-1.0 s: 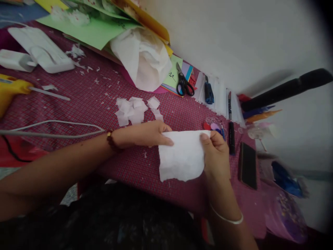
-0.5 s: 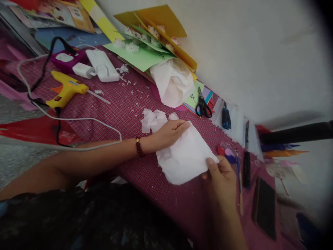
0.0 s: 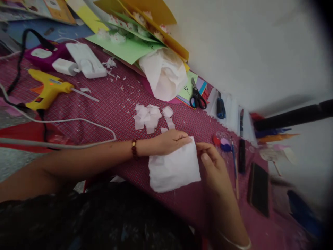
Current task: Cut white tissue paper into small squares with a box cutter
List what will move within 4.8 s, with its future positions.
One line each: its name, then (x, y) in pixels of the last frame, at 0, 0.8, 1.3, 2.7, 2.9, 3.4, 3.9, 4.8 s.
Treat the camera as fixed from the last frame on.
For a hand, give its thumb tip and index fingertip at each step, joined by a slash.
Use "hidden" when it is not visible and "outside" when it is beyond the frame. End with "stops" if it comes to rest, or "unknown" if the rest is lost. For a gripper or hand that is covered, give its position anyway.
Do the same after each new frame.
white tissue sheet: (174, 168) (182, 163) (184, 163) (177, 168) (178, 168) (191, 147) (186, 139) (190, 153)
left hand: (193, 139)/(182, 146) (187, 150)/(177, 148) (186, 150)/(176, 146) (190, 144)/(178, 149) (193, 151)/(187, 151) (187, 143)/(187, 139) (198, 152)/(194, 155) (193, 152)/(204, 147)
right hand: (200, 153)/(196, 148) (208, 147)/(207, 154) (212, 147)/(212, 153) (186, 152)/(189, 162) (187, 153)/(193, 164) (211, 146)/(209, 148) (195, 150)/(197, 158) (199, 152)/(193, 158)

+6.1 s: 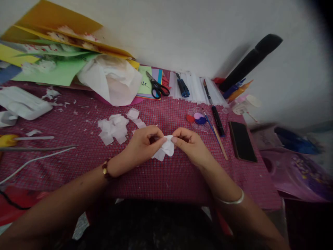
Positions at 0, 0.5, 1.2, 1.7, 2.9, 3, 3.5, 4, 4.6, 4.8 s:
white tissue sheet: (165, 147) (163, 152) (160, 153) (152, 135) (157, 133) (162, 135) (159, 135) stops
left hand: (164, 138)/(162, 142) (169, 143)/(169, 141) (168, 143)/(164, 142) (169, 149)/(176, 137) (166, 145)/(162, 147) (166, 144)/(163, 142) (167, 147)/(168, 150) (166, 147)/(168, 149) (165, 150)/(166, 150) (170, 148)/(166, 151)
right hand: (169, 139)/(172, 141) (173, 141)/(171, 144) (166, 143)/(168, 142) (167, 140)/(171, 137) (169, 143)/(172, 145) (169, 143)/(172, 145) stops

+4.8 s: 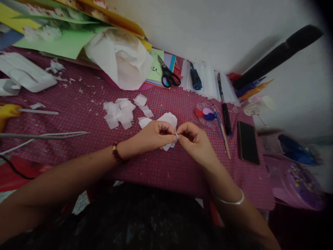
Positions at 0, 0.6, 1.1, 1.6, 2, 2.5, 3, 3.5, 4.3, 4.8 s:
left hand: (176, 140)/(172, 141) (173, 137)/(170, 138) (170, 135)/(168, 136) (171, 138)/(170, 139) (173, 137)/(171, 139) (173, 137)/(170, 137) (175, 139)/(176, 138) (174, 136)/(171, 136) (172, 135)/(171, 135) (171, 137)/(171, 139)

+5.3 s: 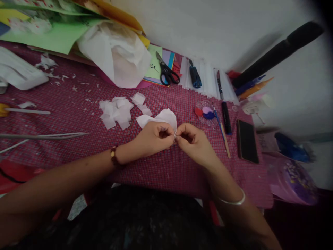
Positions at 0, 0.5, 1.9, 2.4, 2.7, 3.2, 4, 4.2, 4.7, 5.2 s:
left hand: (173, 138)/(170, 142) (172, 140)/(171, 144) (174, 138)/(173, 140) (174, 138)/(172, 141) (174, 138)/(171, 141) (171, 138)/(171, 141) (170, 138)/(171, 142) (170, 137)/(171, 141) (173, 135)/(172, 135) (175, 134)/(172, 139)

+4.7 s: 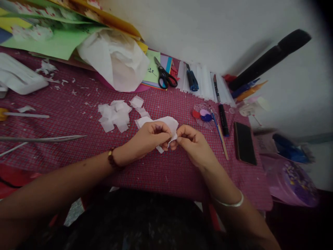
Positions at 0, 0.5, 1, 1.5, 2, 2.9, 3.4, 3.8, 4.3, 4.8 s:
white tissue sheet: (163, 124) (162, 122) (163, 122) (163, 123) (160, 122) (165, 125) (170, 129) (189, 124) (163, 117) (173, 132)
left hand: (171, 138)/(170, 138) (172, 136)/(169, 141) (175, 136)/(172, 141) (172, 136)/(170, 140) (175, 138)/(171, 141) (171, 133)/(167, 132) (167, 122)/(165, 120) (166, 146)/(171, 137) (169, 119)/(167, 113) (156, 132)/(156, 125)
right hand: (174, 140)/(176, 140) (174, 140)/(177, 141) (170, 140)/(177, 137) (178, 135)/(180, 139) (173, 137)/(176, 137) (179, 129)/(181, 134) (182, 130)/(186, 134) (215, 112)/(200, 109) (184, 123)/(186, 124) (196, 149)/(195, 143)

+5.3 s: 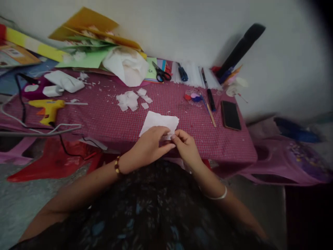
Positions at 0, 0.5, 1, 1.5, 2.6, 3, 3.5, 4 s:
white tissue sheet: (159, 124) (163, 126) (161, 127) (157, 113) (169, 107) (168, 110) (169, 107) (173, 111)
left hand: (173, 145)/(172, 136) (162, 133)/(161, 138) (162, 137)/(161, 143) (156, 89)/(154, 102) (171, 110)/(164, 110) (174, 104)/(166, 111) (173, 109)/(163, 115) (165, 109)/(179, 105)
right hand: (170, 135)/(172, 140) (167, 138)/(169, 143) (165, 137)/(168, 136) (166, 110)/(173, 112) (173, 107)/(178, 110) (170, 108)/(175, 111) (170, 106)/(176, 109) (175, 100)/(180, 107)

